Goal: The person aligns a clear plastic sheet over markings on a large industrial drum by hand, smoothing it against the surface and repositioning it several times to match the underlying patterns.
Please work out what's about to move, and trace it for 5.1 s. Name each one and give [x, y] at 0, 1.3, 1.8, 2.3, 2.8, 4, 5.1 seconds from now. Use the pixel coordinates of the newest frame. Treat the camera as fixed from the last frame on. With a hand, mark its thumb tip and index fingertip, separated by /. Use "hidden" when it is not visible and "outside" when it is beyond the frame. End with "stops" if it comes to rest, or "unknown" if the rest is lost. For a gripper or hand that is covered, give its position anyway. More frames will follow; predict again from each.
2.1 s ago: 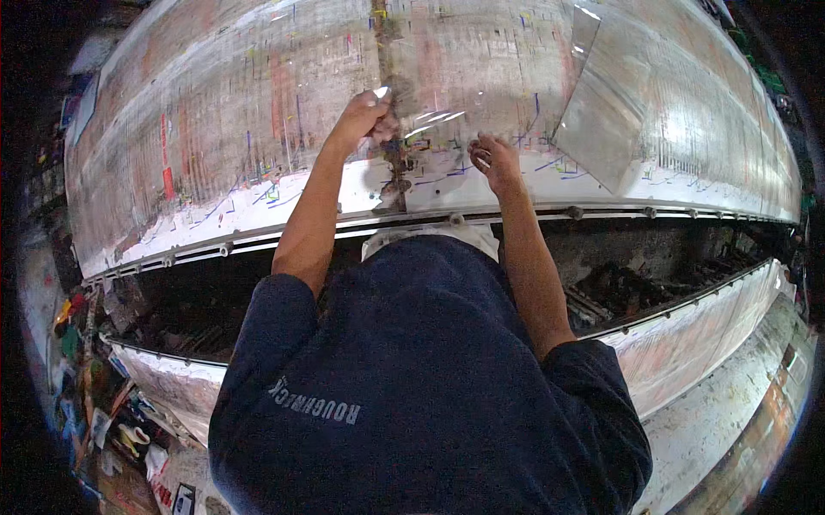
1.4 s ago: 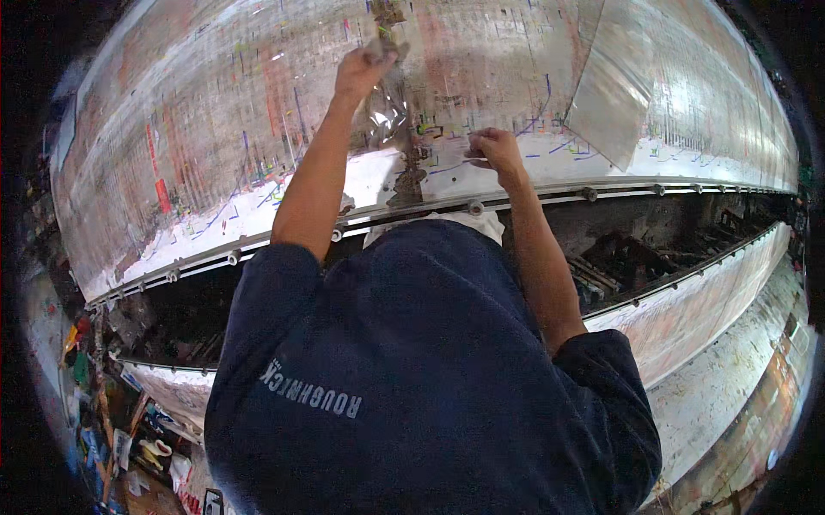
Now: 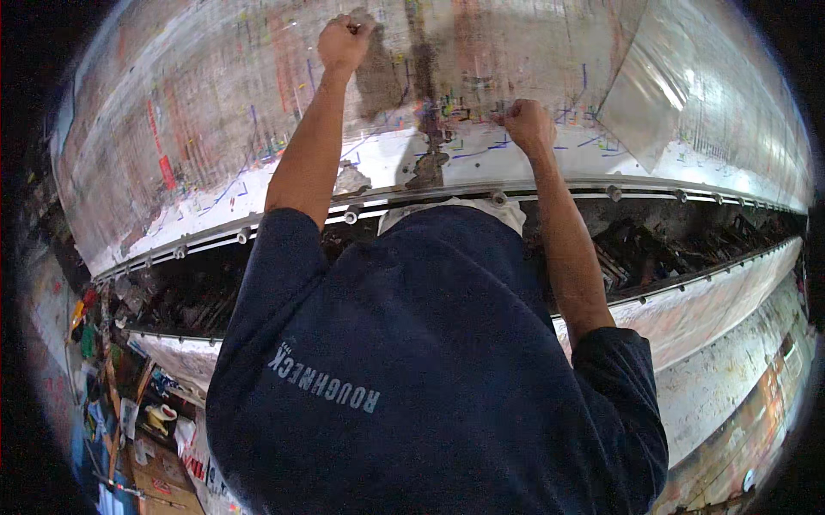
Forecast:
stack of clear plastic sheets: [647, 88] [647, 88] [661, 85] [650, 75] [652, 74] [716, 126] [717, 125]
clear plastic sheet: [441, 58] [470, 45] hidden hidden hidden hidden hidden
left hand: [372, 25]/[356, 28] [405, 46]/[391, 21] [601, 96]/[593, 80] [589, 92]/[563, 66] [571, 83]/[543, 74] [658, 124]/[661, 111] [669, 139]/[668, 140]
right hand: [495, 117]/[511, 119] [497, 121]/[505, 113] [638, 143]/[655, 150] [619, 135]/[630, 121] [639, 140]/[644, 127] [692, 166]/[705, 165] [664, 127]/[662, 123]

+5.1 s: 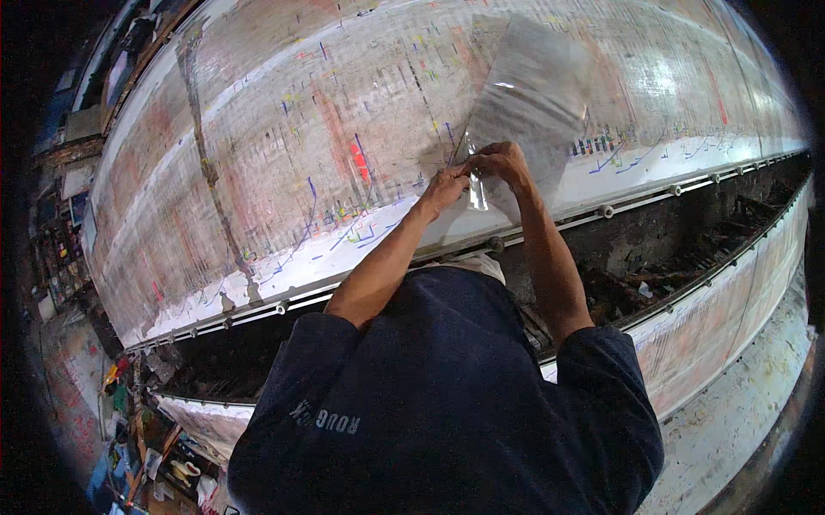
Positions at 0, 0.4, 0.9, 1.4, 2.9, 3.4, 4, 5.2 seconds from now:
stack of clear plastic sheets: [526, 113] [531, 113] [524, 99] [528, 101] [535, 120] [499, 118] stops
clear plastic sheet: hidden hidden hidden hidden [327, 104] [327, 147] [339, 165] [329, 167]
left hand: [471, 178]/[479, 177] [473, 168]/[475, 169] [467, 184]/[467, 151] [473, 187]/[468, 151] [268, 131]/[273, 134] [295, 187]/[297, 189] [294, 173]/[294, 170] [269, 156]/[266, 158]
right hand: [474, 163]/[477, 158] [474, 122]/[487, 125] [460, 107]/[485, 106] [469, 105]/[487, 114] [608, 137]/[608, 136] [391, 202]/[394, 219] [384, 209]/[387, 205] [383, 211]/[395, 208]

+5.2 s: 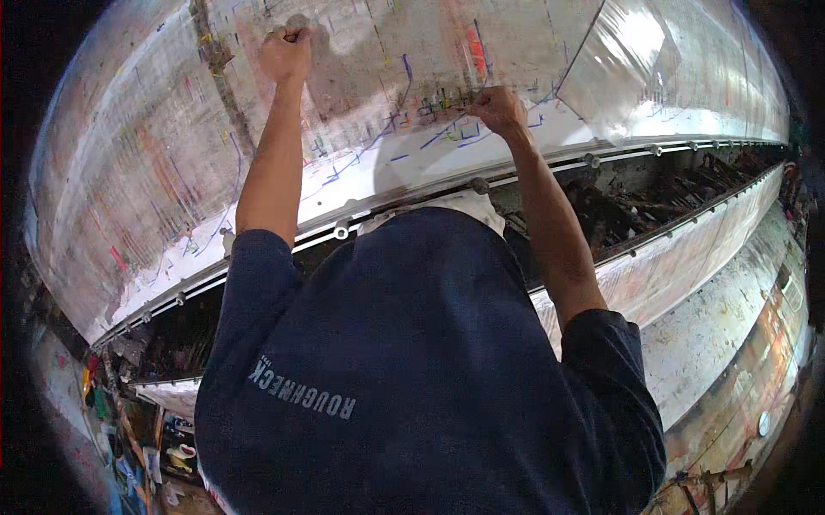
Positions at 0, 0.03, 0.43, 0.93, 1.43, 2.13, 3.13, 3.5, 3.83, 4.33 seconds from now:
stack of clear plastic sheets: [616, 62] [616, 62] [616, 62] [616, 62] [616, 62] [616, 62] [635, 54] stops
clear plastic sheet: [406, 49] [405, 50] [391, 51] [367, 57] [399, 48] [442, 23] hidden hidden hidden hidden
left hand: [309, 30]/[301, 33] [308, 29]/[299, 33] [303, 29]/[293, 34] [282, 38]/[278, 41] [318, 17]/[291, 15] [377, 59]/[367, 57] [588, 66]/[585, 42] [583, 80]/[587, 58] [570, 73]/[564, 71] [581, 71]/[574, 74]
right hand: [468, 109]/[480, 108] [467, 109]/[479, 108] [465, 107]/[478, 106] [456, 105]/[467, 104] [399, 115]/[413, 74] [396, 122]/[397, 81] [605, 95]/[610, 80] [588, 80]/[582, 73] [588, 98]/[585, 87] [588, 96]/[583, 90]

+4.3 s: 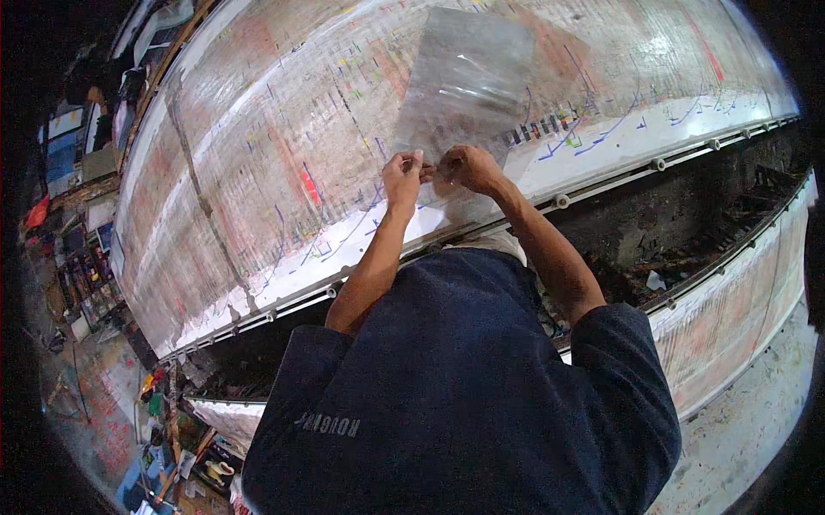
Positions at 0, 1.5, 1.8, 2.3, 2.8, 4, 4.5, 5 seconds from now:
clear plastic sheet: hidden hidden hidden hidden hidden [453, 146] [450, 145] [472, 124]
left hand: [419, 152]/[419, 158] [403, 170]/[414, 175] [417, 180]/[424, 181] [418, 178]/[425, 185] [421, 178]/[423, 186] [370, 214]/[375, 205] [346, 197]/[353, 192] [397, 139]/[388, 129]
right hand: [445, 173]/[444, 167] [445, 204]/[433, 180] [441, 195]/[437, 185] [435, 193]/[437, 184] [439, 185]/[439, 184] [521, 120]/[543, 106] [535, 117]/[545, 107] [547, 144]/[557, 135]

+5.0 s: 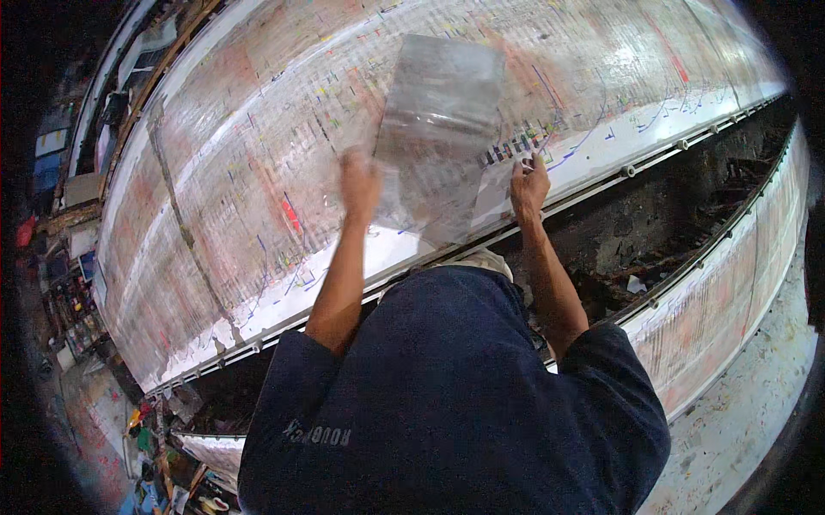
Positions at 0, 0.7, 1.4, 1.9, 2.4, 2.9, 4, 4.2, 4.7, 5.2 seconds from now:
left hand: [373, 167]/[364, 158] [491, 151]/[489, 157] [496, 152]/[489, 159] [492, 148]/[485, 158] [496, 156]/[484, 158] [490, 167]/[488, 164] [502, 161]/[495, 161] stops
right hand: [518, 162]/[526, 152] [490, 165]/[491, 158] [496, 167]/[492, 159] [491, 170]/[488, 165] [490, 173]/[488, 171] [492, 172]/[485, 171] [504, 170]/[496, 170] stops

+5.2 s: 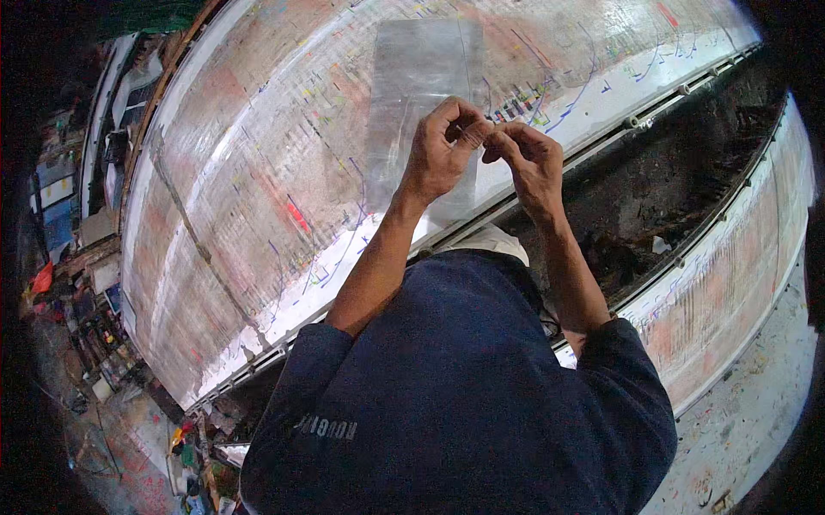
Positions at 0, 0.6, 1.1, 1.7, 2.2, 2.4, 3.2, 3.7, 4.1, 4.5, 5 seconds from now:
stack of clear plastic sheets: [421, 106] [421, 106] [421, 106] [421, 106] [421, 106] [421, 106] [421, 106] [421, 106] [421, 106] [431, 121] [489, 93]
clear plastic sheet: [415, 116] [416, 117] [417, 117] [400, 120] [276, 149] [282, 180] [224, 282] [281, 219] [323, 179] stops
clear plastic sheet: hidden hidden hidden [472, 107] [526, 72] [555, 71] [228, 258] [339, 147] [420, 91] [489, 69] [531, 52]
left hand: [493, 127]/[480, 129] [491, 125]/[479, 127] [496, 126]/[482, 128] [349, 98]/[362, 104] [185, 218]/[190, 213] [196, 260]/[200, 253] [212, 305]/[219, 279] [131, 186]/[130, 173] [314, 208]/[317, 208] [317, 221]/[318, 220] [315, 223]/[315, 225]
right hand: [495, 135]/[487, 137] [493, 136]/[487, 137] [496, 136]/[489, 137] [544, 115]/[534, 113] [647, 89]/[638, 86] [652, 93]/[645, 100] [213, 251]/[213, 248] [198, 61]/[197, 62] [397, 147]/[403, 149] [476, 158]/[523, 154] [550, 119]/[560, 114]

